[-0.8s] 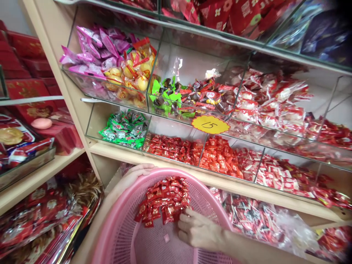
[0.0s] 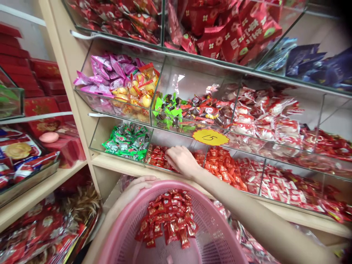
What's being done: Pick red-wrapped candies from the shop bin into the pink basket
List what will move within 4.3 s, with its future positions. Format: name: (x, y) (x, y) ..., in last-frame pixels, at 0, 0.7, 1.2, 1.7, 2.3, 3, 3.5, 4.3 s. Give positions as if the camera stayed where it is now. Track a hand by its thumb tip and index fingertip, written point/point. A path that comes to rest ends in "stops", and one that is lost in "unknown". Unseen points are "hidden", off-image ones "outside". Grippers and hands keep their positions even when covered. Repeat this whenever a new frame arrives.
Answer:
pink plastic basket: (172, 229) (168, 223) (171, 226) (169, 246) (168, 245) (166, 242) (167, 233) (166, 236)
red-wrapped candy: hidden hidden hidden (190, 196) (187, 232) (182, 233) hidden hidden
right hand: (167, 158)/(169, 159) (174, 149)/(171, 149) (174, 147)/(171, 146) (197, 212)/(187, 201) (191, 238)/(190, 236) (186, 231)/(184, 230) (170, 149)/(169, 150) (170, 151)/(169, 151)

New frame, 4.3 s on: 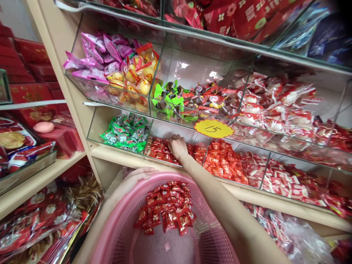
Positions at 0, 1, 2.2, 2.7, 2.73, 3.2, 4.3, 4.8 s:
pink plastic basket: (165, 226) (168, 233) (166, 238) hidden hidden hidden (166, 236) (166, 238)
red-wrapped candy: hidden (175, 138) (191, 220) (190, 221) (189, 221) (186, 222) hidden hidden
right hand: (170, 144)/(169, 144) (176, 139)/(174, 141) (193, 219)/(194, 227) (194, 225)/(194, 233) (194, 226)/(194, 233) (194, 225)/(191, 229) (187, 147)/(185, 149) (181, 203)/(183, 210)

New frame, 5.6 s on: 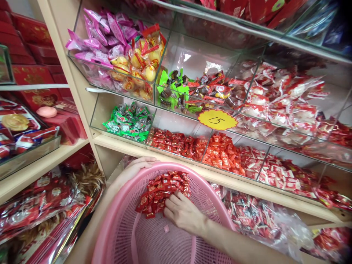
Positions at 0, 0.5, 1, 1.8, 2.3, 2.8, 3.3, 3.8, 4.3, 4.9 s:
pink plastic basket: (164, 220) (165, 218) (167, 214) (164, 212) (168, 221) (167, 224) (166, 223) (166, 223) (166, 221) (169, 216)
red-wrapped candy: hidden hidden hidden hidden (184, 152) (173, 204) (168, 203) (167, 209) (168, 206) hidden
right hand: (165, 212)/(169, 213) (166, 214)/(171, 214) (183, 132)/(181, 131) (184, 132)/(183, 133) (185, 152)/(183, 154) (176, 204)/(172, 207) (169, 206)/(168, 204) (168, 212)/(173, 215) (172, 208)/(170, 205) (179, 132)/(179, 132)

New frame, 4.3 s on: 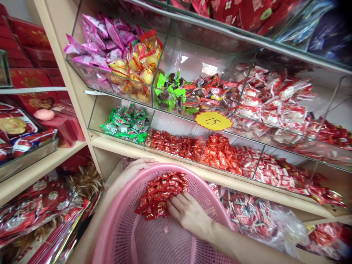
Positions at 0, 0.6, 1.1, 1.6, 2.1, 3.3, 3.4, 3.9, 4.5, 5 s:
red-wrapped candy: hidden hidden hidden hidden (178, 170) (169, 198) (169, 198) hidden hidden hidden
right hand: (170, 208)/(169, 205) (177, 133)/(177, 133) (173, 135)/(177, 135) (174, 133)/(174, 134) (184, 166)/(182, 170) (172, 197)/(173, 194) (170, 190)/(172, 188) (185, 135)/(184, 136) (184, 134)/(184, 133) (190, 182)/(186, 179)

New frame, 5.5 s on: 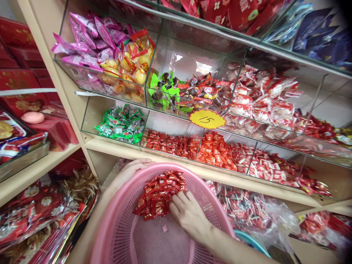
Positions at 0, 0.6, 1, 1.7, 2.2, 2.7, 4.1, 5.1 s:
pink plastic basket: (163, 221) (163, 220) (162, 214) (162, 206) (166, 208) (166, 220) (163, 220) (165, 217)
right hand: (170, 206)/(174, 212) (166, 207)/(171, 212) (211, 215)/(207, 215) (194, 190)/(190, 189) (177, 138)/(178, 134) (181, 135)/(178, 134) (171, 202)/(170, 201) (185, 147)/(184, 148)

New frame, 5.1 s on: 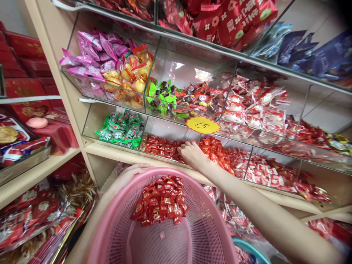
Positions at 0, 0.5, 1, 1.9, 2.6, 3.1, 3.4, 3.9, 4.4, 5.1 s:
red-wrapped candy: hidden (178, 152) (182, 150) (161, 208) (160, 207) (162, 208) hidden hidden hidden hidden
red-wrapped candy: hidden hidden hidden hidden hidden hidden hidden hidden (172, 146) (165, 204)
right hand: (183, 151)/(181, 153) (180, 152)/(180, 154) (183, 150)/(184, 153) (160, 212)/(164, 216) (160, 209)/(164, 213) (160, 209)/(166, 212) (170, 156)/(172, 157) (171, 154)/(167, 148) (173, 149)/(169, 142) (168, 209)/(166, 210)

